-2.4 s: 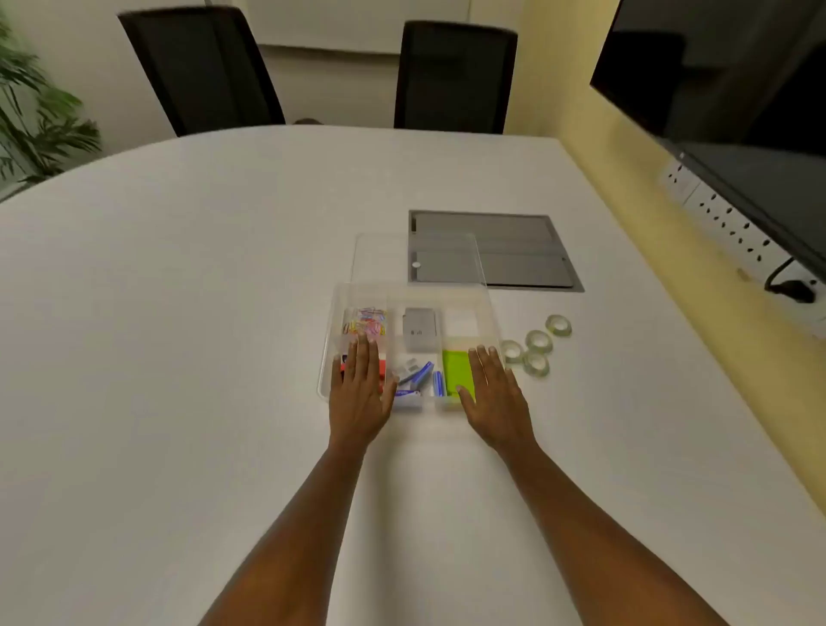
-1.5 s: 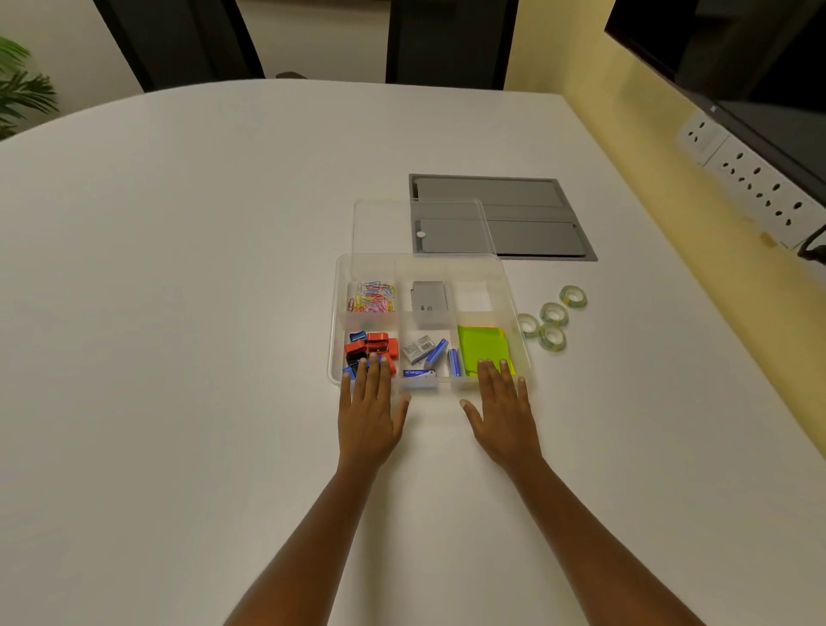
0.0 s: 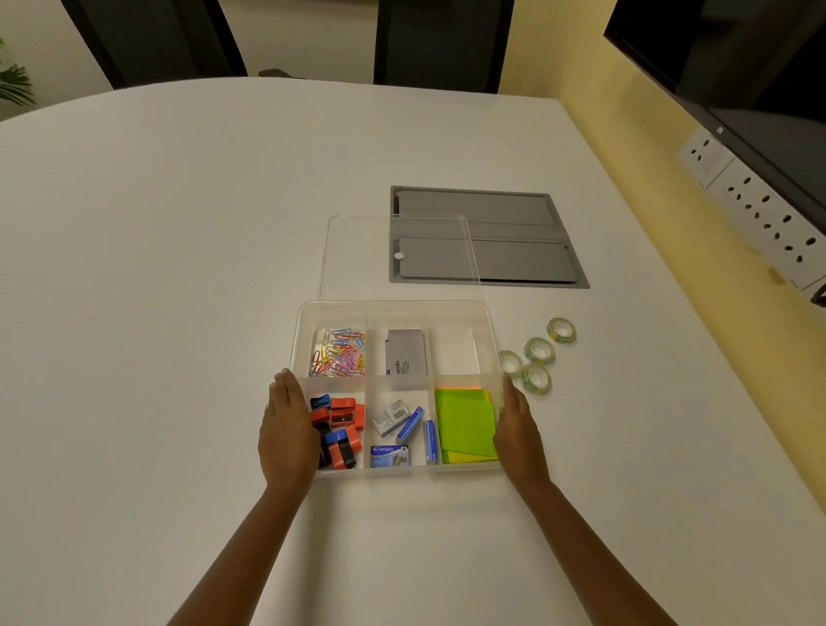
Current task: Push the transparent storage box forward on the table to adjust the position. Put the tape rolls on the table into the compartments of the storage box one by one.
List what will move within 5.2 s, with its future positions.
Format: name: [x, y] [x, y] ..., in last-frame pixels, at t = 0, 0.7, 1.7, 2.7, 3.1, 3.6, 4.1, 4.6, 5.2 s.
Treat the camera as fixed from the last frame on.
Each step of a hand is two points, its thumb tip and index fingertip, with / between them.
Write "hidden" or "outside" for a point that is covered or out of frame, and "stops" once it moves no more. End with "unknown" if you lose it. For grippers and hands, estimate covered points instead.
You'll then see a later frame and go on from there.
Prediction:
small clear tape roll: [536, 379] [536, 379] [450, 362] stops
small clear tape roll: [508, 364] [508, 364] [509, 356] [449, 352] stops
small clear tape roll: [539, 351] [539, 351] [539, 351] [539, 351] [537, 350] [487, 327] [464, 347] stops
small clear tape roll: [561, 330] [561, 330] [561, 330] [561, 330] [561, 330] [561, 330] [561, 330] [551, 347] [470, 363]
left hand: [306, 415]/[283, 376] [388, 366]/[369, 335] [386, 369]/[365, 343] stops
right hand: [507, 417]/[511, 374] [532, 389]/[540, 383] [520, 350]/[504, 340] [465, 341]/[463, 338] [533, 367]/[542, 354] [488, 341]/[492, 334] [513, 325]/[516, 316] [553, 357]/[561, 352] [461, 363]/[465, 351]

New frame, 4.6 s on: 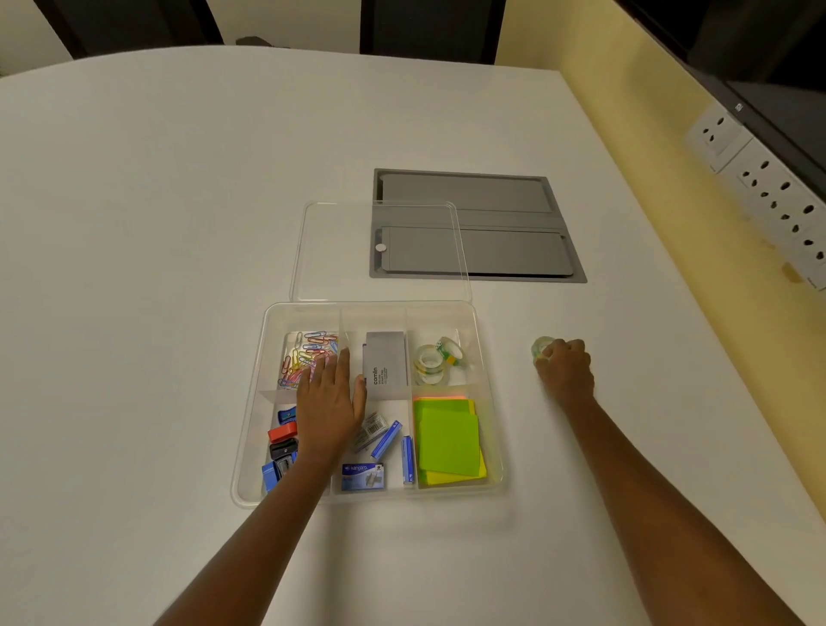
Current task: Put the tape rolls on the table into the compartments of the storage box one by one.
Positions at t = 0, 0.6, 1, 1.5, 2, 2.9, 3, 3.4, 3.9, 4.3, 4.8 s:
small clear tape roll: [543, 350] [451, 375] [447, 388] [447, 388] [447, 388] hidden hidden hidden hidden hidden hidden
right hand: [545, 361]/[554, 354] [444, 371]/[449, 357] [454, 402]/[454, 380] [464, 369]/[453, 354] [459, 357]/[455, 346] [460, 384]/[445, 366] [457, 381]/[447, 367] [450, 338]/[438, 327] [424, 361]/[422, 351] [437, 359]/[430, 346] [441, 372]/[439, 369]

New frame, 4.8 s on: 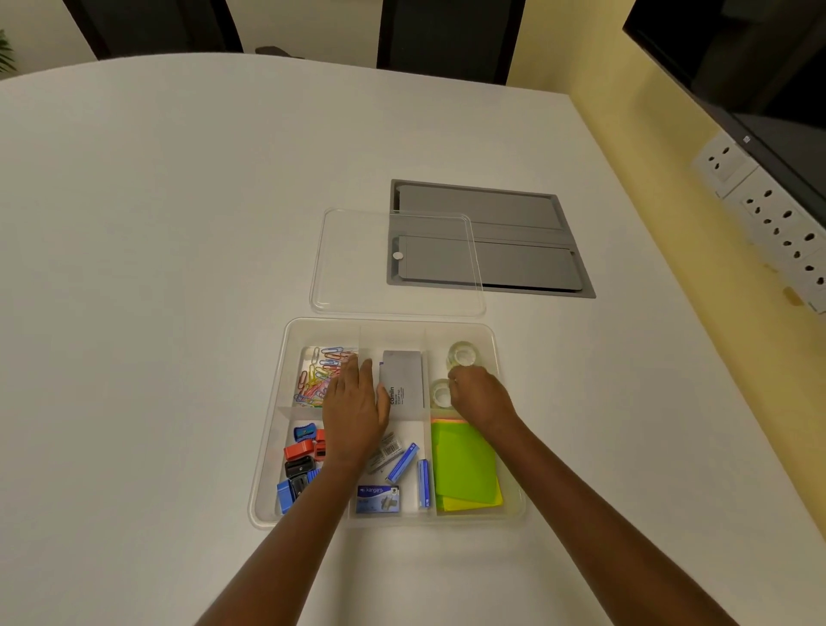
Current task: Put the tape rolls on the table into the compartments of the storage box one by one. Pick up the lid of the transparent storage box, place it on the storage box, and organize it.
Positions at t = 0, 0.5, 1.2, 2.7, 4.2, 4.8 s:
clear plastic lid: [398, 262] [398, 262] [398, 262] [397, 259] [419, 255] [393, 315]
left hand: [380, 385]/[366, 359] [380, 383]/[366, 359] [293, 396]/[277, 362] [301, 268]/[312, 284] [276, 296]/[278, 289] [249, 355]/[246, 340]
right hand: [457, 379]/[454, 376] [459, 392]/[460, 391] [487, 407]/[494, 373] [488, 303]/[477, 305] [640, 175]/[652, 157] [547, 369]/[539, 355]

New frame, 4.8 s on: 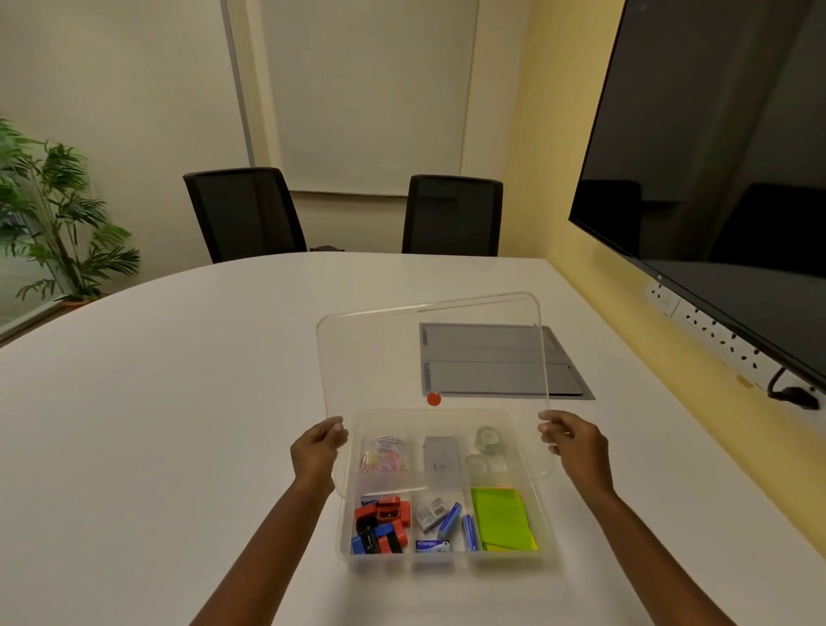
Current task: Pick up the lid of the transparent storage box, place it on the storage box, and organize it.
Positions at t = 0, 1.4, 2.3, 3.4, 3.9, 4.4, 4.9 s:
clear plastic lid: [436, 394] [443, 471] [437, 478] stops
left hand: [341, 427]/[336, 420] [347, 483]/[341, 480] [341, 513]/[333, 520] [374, 541]/[333, 507] [381, 538]/[338, 497] [371, 461]/[350, 436] [381, 428]/[363, 406]
right hand: [548, 429]/[542, 421] [538, 493]/[544, 493] [535, 533]/[538, 540] [449, 539]/[461, 531] [411, 566]/[418, 563] [427, 470]/[431, 441] unknown

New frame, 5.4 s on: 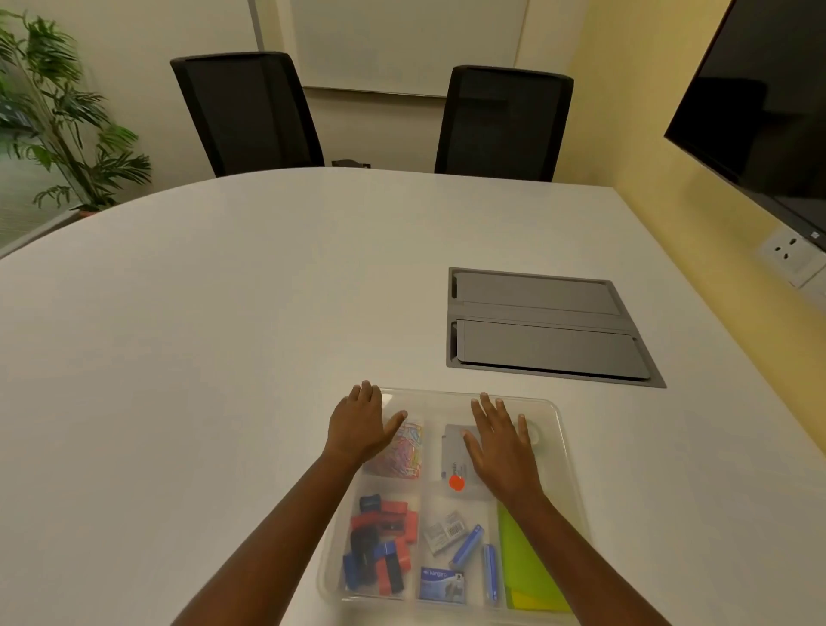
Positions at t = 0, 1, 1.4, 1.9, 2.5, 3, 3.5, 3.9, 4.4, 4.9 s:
transparent compartment storage box: [456, 506] [456, 506] [456, 506] [456, 506] [456, 505] [459, 504] [458, 472] [463, 434] stops
clear plastic lid: [456, 498] [456, 496] [455, 492] [454, 491] [457, 497] [460, 496] [458, 465] [464, 425] stops
left hand: [403, 410]/[375, 387] [468, 427]/[456, 386] [467, 427]/[454, 386] [456, 442]/[441, 403] [359, 508]/[349, 465] [351, 505]/[338, 465] [339, 479]/[341, 472] [352, 439]/[355, 435] [374, 440]/[355, 412] [456, 488]/[433, 436]
right hand: [461, 421]/[475, 394] [526, 422]/[545, 392] [549, 480]/[572, 445] [552, 485]/[573, 451] [568, 554]/[587, 515] [572, 555]/[586, 519] [578, 516]/[574, 506] [573, 465]/[570, 460] [549, 453]/[567, 426] [465, 476]/[484, 440]

